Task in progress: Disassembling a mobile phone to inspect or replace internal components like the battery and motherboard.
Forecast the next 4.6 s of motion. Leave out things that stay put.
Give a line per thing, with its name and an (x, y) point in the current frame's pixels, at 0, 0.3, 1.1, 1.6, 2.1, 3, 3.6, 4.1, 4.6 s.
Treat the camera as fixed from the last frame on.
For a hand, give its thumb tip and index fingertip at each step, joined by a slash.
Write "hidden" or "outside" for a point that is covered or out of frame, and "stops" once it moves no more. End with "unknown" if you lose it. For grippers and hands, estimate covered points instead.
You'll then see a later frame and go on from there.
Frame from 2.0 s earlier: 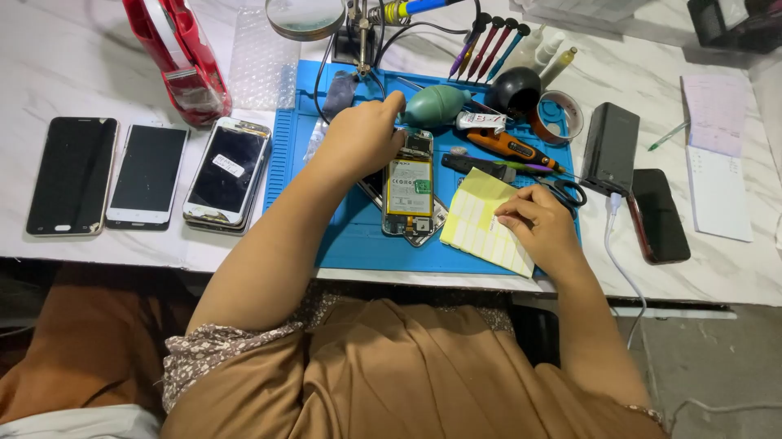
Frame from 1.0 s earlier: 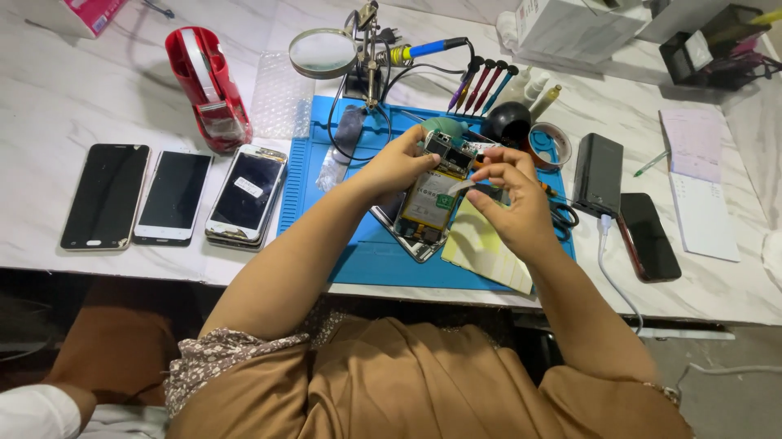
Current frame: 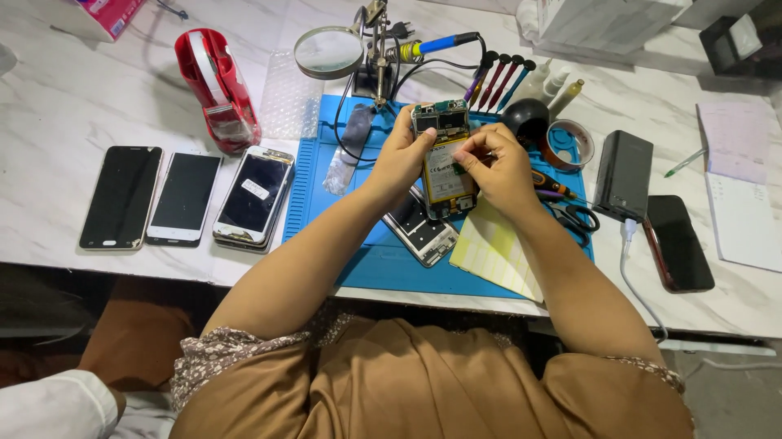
opened phone chassis with yellow-edged battery: (445, 161) (449, 163) (452, 164) (450, 162) (454, 172) (454, 177) (455, 183) (457, 179) (452, 167)
small green phone motherboard: (440, 118) (449, 121) (454, 120) (466, 115) (480, 129) (524, 126) (491, 141) (546, 119) (472, 198)
small white label sticker: (455, 156) (450, 161) (453, 164) (451, 159) (461, 171) (460, 175) (462, 182) (463, 180) (455, 170)
left hand: (427, 132)/(429, 110) (446, 164)/(440, 101) (452, 166)/(443, 96) (423, 126)/(466, 128) (441, 134)/(480, 143) (444, 136)/(479, 151) (448, 147)/(474, 139) (448, 152)/(478, 140) (434, 130)/(476, 126)
right hand: (456, 148)/(464, 150) (456, 150)/(465, 151) (455, 150)/(480, 128) (456, 148)/(480, 140) (474, 144)/(480, 122) (527, 119)/(541, 113) (492, 134)/(497, 134) (559, 109)/(562, 107) (497, 143)/(496, 140)

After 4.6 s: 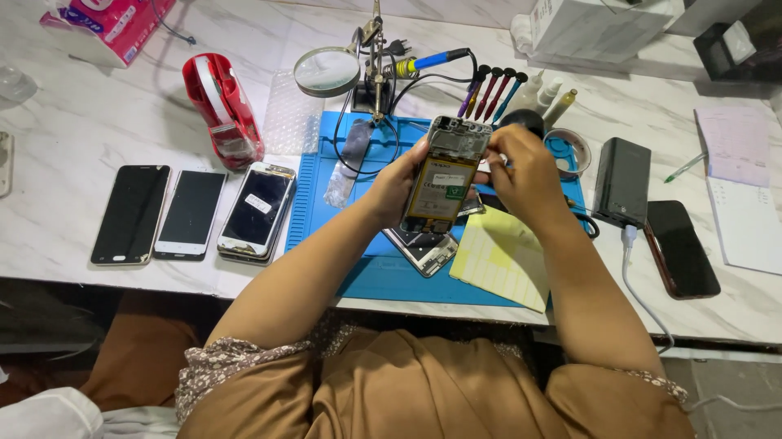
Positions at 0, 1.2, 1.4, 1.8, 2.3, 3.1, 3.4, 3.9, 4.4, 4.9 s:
opened phone chassis with yellow-edged battery: (445, 177) (445, 182) (445, 178) (450, 175) (447, 174) (416, 145) (387, 123) (409, 140) (429, 165) (428, 163)
purple-handled cleaning brush: (548, 202) (548, 202) (548, 202) (548, 202) (548, 202) (548, 202) (548, 202) (515, 198) (495, 196) (536, 167)
small white label sticker: (448, 179) (453, 185) (452, 184) (450, 182) (447, 180) (422, 150) (394, 127) (417, 143) (436, 169) (437, 166)
left hand: (426, 142)/(468, 137) (445, 199)/(462, 146) (435, 196)/(454, 145) (446, 197)/(465, 147) (442, 196)/(464, 145) (424, 168)/(426, 104) (396, 135)/(380, 69) (414, 154)/(412, 92) (438, 177)/(449, 124) (434, 173)/(449, 122)
right hand: (489, 152)/(488, 150) (483, 151)/(482, 149) (465, 165)/(462, 162) (469, 169)/(454, 171) (478, 161)/(465, 146) (468, 165)/(471, 154) (454, 167)/(454, 157) (547, 204)/(526, 202) (525, 208)/(525, 197) (543, 176)/(536, 164)

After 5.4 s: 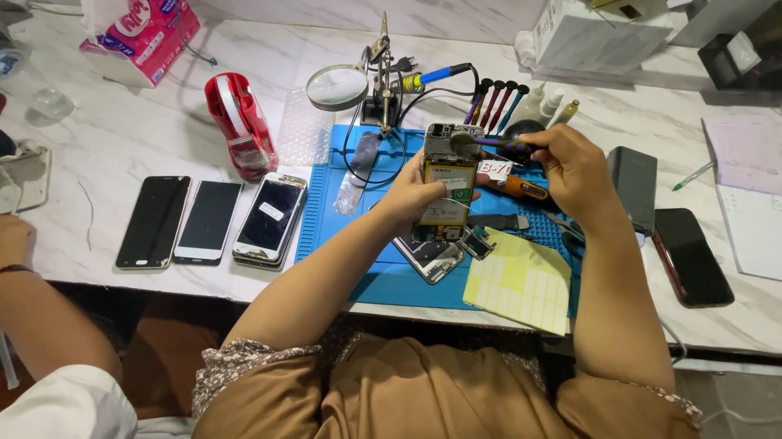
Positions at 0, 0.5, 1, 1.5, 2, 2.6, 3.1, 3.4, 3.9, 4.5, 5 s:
purple-handled cleaning brush: (499, 144) (490, 140) (494, 144) (485, 145) (524, 126) (496, 145) (499, 142) (498, 141) (474, 157) (483, 157) (466, 160)
left hand: (448, 197)/(464, 152) (443, 195)/(458, 150) (448, 200)/(472, 156) (446, 198)/(466, 156) (437, 183)/(454, 133) (440, 195)/(460, 151) (439, 195)/(460, 150) (435, 192)/(455, 150) (438, 192)/(458, 151) (437, 191)/(457, 147) (438, 193)/(459, 154)
right hand: (537, 147)/(522, 143) (518, 145)/(506, 137) (522, 147)/(510, 142) (510, 149)/(499, 145) (556, 132)/(540, 130) (517, 148)/(506, 145) (522, 143)/(511, 140) (521, 142)/(509, 138) (498, 157)/(487, 154) (508, 152)/(498, 151) (488, 161)/(482, 160)

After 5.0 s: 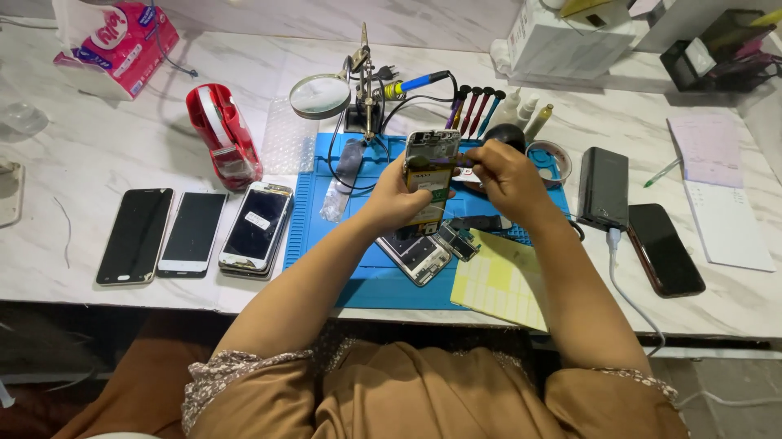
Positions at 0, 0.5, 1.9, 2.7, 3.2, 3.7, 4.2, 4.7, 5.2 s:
opened phone chassis with yellow-edged battery: (428, 183) (429, 184) (408, 173) (409, 172) (411, 176) (412, 179) (415, 182) (416, 181) (409, 174)
purple-handled cleaning brush: (452, 162) (452, 160) (459, 146) (459, 144) (457, 146) (444, 154) (438, 165) (434, 164) (459, 154)
small white label sticker: (435, 185) (437, 186) (418, 171) (419, 171) (420, 173) (422, 179) (425, 181) (425, 180) (418, 175)
left hand: (425, 196)/(444, 157) (433, 200)/(451, 167) (414, 185)/(421, 153) (415, 186)/(422, 152) (413, 188)/(420, 156) (417, 194)/(430, 163) (419, 195)/(432, 163) (417, 197)/(432, 164) (410, 187)/(427, 155)
right hand: (473, 163)/(466, 162) (471, 162)/(465, 160) (484, 156)/(485, 149) (489, 153)/(486, 151) (487, 154)/(485, 153) (476, 163)/(475, 157) (471, 171)/(468, 164) (468, 168)/(465, 162) (491, 163)/(486, 154)

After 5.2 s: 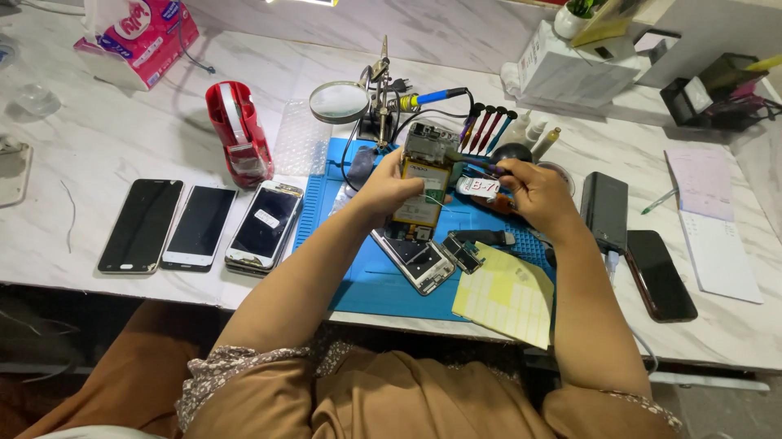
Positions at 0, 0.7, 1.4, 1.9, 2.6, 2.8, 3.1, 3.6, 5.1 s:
opened phone chassis with yellow-edged battery: (423, 182) (429, 188) (408, 164) (416, 172) (434, 191) (444, 204) (450, 229) stops
small green phone motherboard: (462, 252) (462, 252) (462, 252) (462, 252) (480, 212) (515, 161) (479, 177) (472, 181) (527, 188)
purple-handled cleaning brush: (484, 162) (469, 173) (537, 123) (516, 174) (558, 183) stops
small white label sticker: (431, 183) (437, 189) (418, 166) (424, 178) (443, 192) (453, 205) (461, 228) stops
left hand: (423, 194)/(442, 165) (428, 203)/(448, 171) (411, 183)/(423, 148) (413, 190)/(431, 156) (436, 202)/(447, 171) (449, 210)/(458, 185) (460, 218)/(466, 200) (457, 213)/(462, 196) (459, 218)/(467, 201)
right hand: (500, 177)/(497, 168) (479, 183)/(474, 177) (558, 148)/(549, 146) (517, 179)/(526, 174) (488, 217)/(485, 209) (521, 164)/(534, 155) (486, 181)/(495, 172) (477, 194)/(485, 165) (513, 186)/(535, 197)

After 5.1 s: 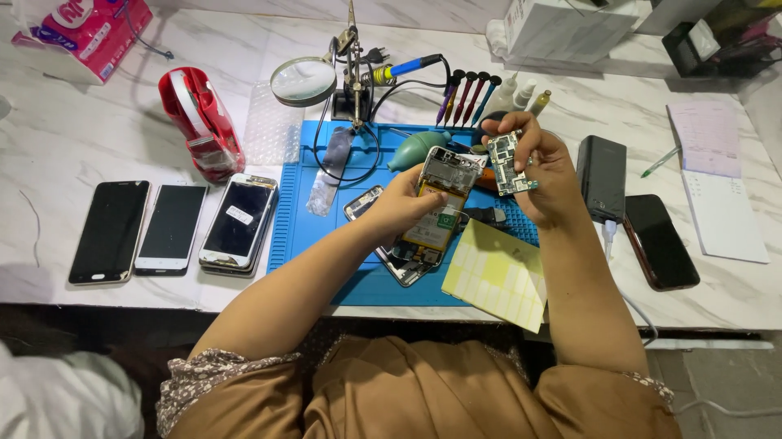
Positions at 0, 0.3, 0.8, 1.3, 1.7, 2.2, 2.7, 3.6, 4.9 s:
opened phone chassis with yellow-edged battery: (436, 207) (436, 208) (435, 210) (432, 210) (431, 209) (429, 209) (430, 204) (340, 130) (371, 148)
small green phone motherboard: (510, 163) (504, 166) (486, 153) (449, 167) (445, 169) (447, 167) (443, 165) (316, 87) (364, 110)
small white label sticker: (446, 210) (447, 210) (447, 211) (446, 210) (444, 209) (435, 210) (435, 204) (340, 124) (375, 150)
left hand: (443, 198)/(451, 179) (443, 200)/(452, 179) (446, 200)/(453, 181) (443, 195)/(452, 177) (439, 195)/(449, 177) (434, 170)/(447, 176) (431, 164)/(446, 171) (291, 94)/(318, 98) (350, 112)/(369, 120)
right hand: (498, 159)/(521, 171) (496, 168)/(515, 179) (497, 164)/(486, 141) (463, 168)/(463, 147) (452, 173)/(448, 154) (445, 175)/(446, 143) (455, 161)/(462, 174) (449, 184)/(451, 182) (429, 224)/(432, 228)

